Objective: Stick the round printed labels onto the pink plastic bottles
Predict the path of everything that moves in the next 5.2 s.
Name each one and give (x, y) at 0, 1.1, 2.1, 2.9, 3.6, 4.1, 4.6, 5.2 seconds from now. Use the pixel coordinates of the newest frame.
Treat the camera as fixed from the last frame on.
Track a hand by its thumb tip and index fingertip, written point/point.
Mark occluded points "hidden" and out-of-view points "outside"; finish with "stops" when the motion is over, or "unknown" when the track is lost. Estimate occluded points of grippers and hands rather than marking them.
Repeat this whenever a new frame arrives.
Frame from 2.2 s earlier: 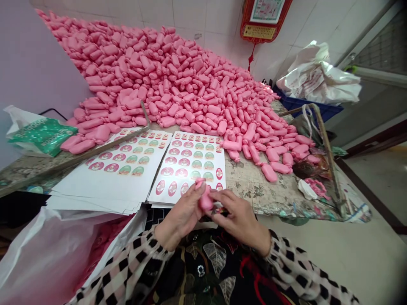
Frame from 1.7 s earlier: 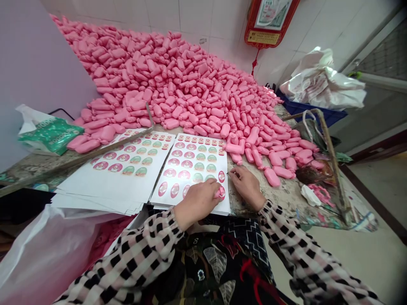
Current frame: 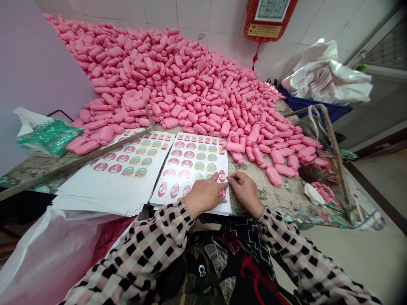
pink plastic bottle: (223, 194) (222, 193) (223, 193) (204, 188) (204, 188) (205, 188) (206, 192) (208, 192)
pink oval printed label: (222, 176) (222, 176) (222, 175) (210, 185) (205, 188) (207, 187) (206, 192) (209, 192)
left hand: (226, 201)/(229, 184) (227, 202)/(228, 185) (227, 202)/(227, 186) (197, 166)/(211, 172) (195, 167)/(214, 171) (194, 169)/(214, 173) (196, 172)/(213, 180) (214, 200)/(215, 185)
right hand: (230, 178)/(229, 180) (226, 172)/(228, 176) (227, 172)/(229, 175) (214, 184)/(218, 186) (210, 187)/(213, 188) (210, 187)/(214, 189) (209, 192)/(214, 194) (216, 194)/(217, 196)

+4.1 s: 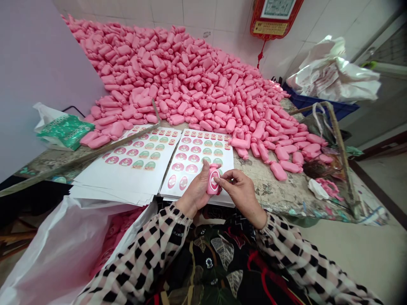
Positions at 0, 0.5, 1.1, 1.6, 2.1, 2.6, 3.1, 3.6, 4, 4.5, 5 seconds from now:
pink plastic bottle: (214, 180) (214, 184) (216, 183) (218, 191) (122, 211) hidden hidden hidden hidden hidden hidden
pink plastic bottle: (278, 171) (278, 171) (278, 171) (278, 171) (277, 166) (265, 168) (214, 197) (229, 206) (229, 208) hidden hidden
pink oval printed label: (215, 179) (214, 184) (217, 183) (220, 192) (124, 212) hidden hidden hidden hidden hidden hidden
left hand: (204, 160)/(221, 165) (205, 164)/(220, 173) (222, 190)/(222, 177) (227, 199)/(224, 189) (133, 219)/(133, 198) (168, 208)/(169, 192) (219, 184)/(220, 186) (224, 213)/(234, 194) stops
right hand: (218, 179)/(221, 181) (217, 183)/(222, 186) (223, 185)/(224, 188) (224, 181)/(226, 180) (277, 168)/(283, 168) (262, 172)/(267, 167) (237, 189)/(230, 184) (239, 181)/(237, 182) (239, 182)/(236, 183) (238, 187)/(236, 189) (237, 188)/(237, 191)

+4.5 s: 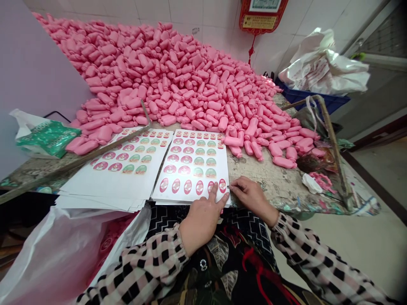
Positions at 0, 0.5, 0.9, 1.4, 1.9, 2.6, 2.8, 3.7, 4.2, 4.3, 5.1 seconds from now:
pink plastic bottle: hidden hidden hidden hidden hidden hidden hidden (219, 212) (208, 205) (202, 206) (201, 198)
pink oval printed label: (223, 186) (223, 186) (223, 186) (223, 186) (223, 186) (223, 186) (222, 186) (222, 183) (231, 175) (226, 177) (206, 195)
left hand: (216, 213)/(228, 193) (215, 213)/(229, 195) (216, 213)/(230, 194) (215, 214)/(228, 195) (215, 213)/(229, 195) (216, 214)/(230, 194) (219, 213)/(229, 192) (217, 213)/(229, 193) (223, 208)/(218, 181) (212, 186)/(216, 184) (198, 173)/(213, 178)
right hand: (231, 187)/(230, 189) (231, 188)/(231, 190) (230, 190)/(230, 192) (233, 187)/(233, 189) (231, 185)/(230, 186) (229, 182)/(229, 185) (226, 182)/(230, 186) (226, 179)/(231, 183) (235, 174)/(239, 176) (231, 176)/(235, 179) (212, 193)/(216, 194)

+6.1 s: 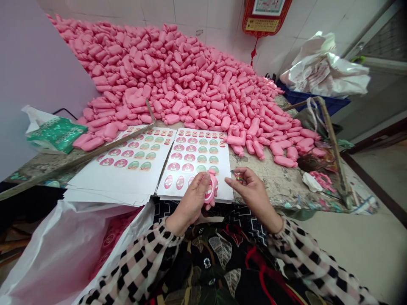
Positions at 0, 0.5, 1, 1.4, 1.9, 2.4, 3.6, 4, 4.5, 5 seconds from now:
pink plastic bottle: (211, 189) (163, 199) hidden hidden hidden hidden hidden hidden hidden hidden
pink plastic bottle: (235, 141) (235, 141) (233, 138) (211, 180) (202, 193) (210, 206) hidden hidden hidden hidden
left hand: (210, 175)/(215, 179) (161, 186)/(167, 182) (125, 207)/(125, 199) (203, 182)/(208, 176) (210, 199)/(209, 190) (206, 210)/(217, 194) (203, 212)/(221, 193) stops
right hand: (226, 180)/(231, 174) (228, 163)/(227, 162) (233, 144)/(234, 138) (215, 192)/(212, 178) (227, 181)/(225, 182) (222, 178)/(222, 180) (221, 187)/(220, 190) (222, 184)/(222, 186) stops

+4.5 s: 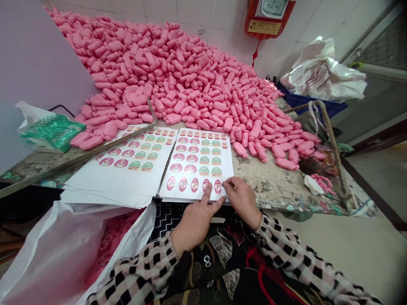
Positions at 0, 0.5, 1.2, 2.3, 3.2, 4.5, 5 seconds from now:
pink plastic bottle: (240, 149) (240, 149) (240, 149) (240, 149) (240, 149) (240, 149) (196, 220)
pink oval printed label: (218, 186) (217, 187) (218, 186) (212, 191) (212, 194) hidden hidden
left hand: (205, 214)/(224, 197) (206, 214)/(224, 197) (205, 214)/(224, 197) (204, 171)/(215, 169) (205, 172)/(218, 170) unknown
right hand: (226, 183)/(225, 186) (226, 183)/(226, 186) (222, 182)/(225, 185) (217, 189)/(220, 191) (217, 191)/(220, 193) (246, 156)/(247, 152) (220, 216)/(206, 210)

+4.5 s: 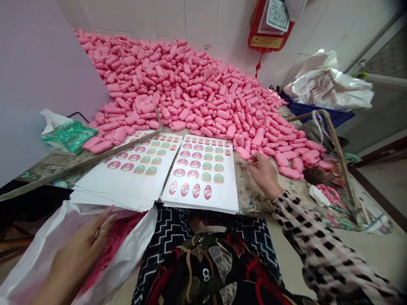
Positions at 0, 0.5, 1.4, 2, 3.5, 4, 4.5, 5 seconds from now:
pink plastic bottle: (244, 153) (196, 228) (205, 218) hidden hidden hidden hidden (196, 202)
pink oval printed label: (208, 192) (208, 192) (208, 192) (208, 192) (208, 193) (208, 192) (212, 185) (210, 188)
right hand: (248, 164)/(249, 160) (219, 223)/(205, 217) (216, 187)/(217, 187) (217, 193)/(217, 195) (216, 188)/(216, 191) (211, 189)/(216, 193) (215, 183)/(219, 186) (216, 187)/(220, 190)

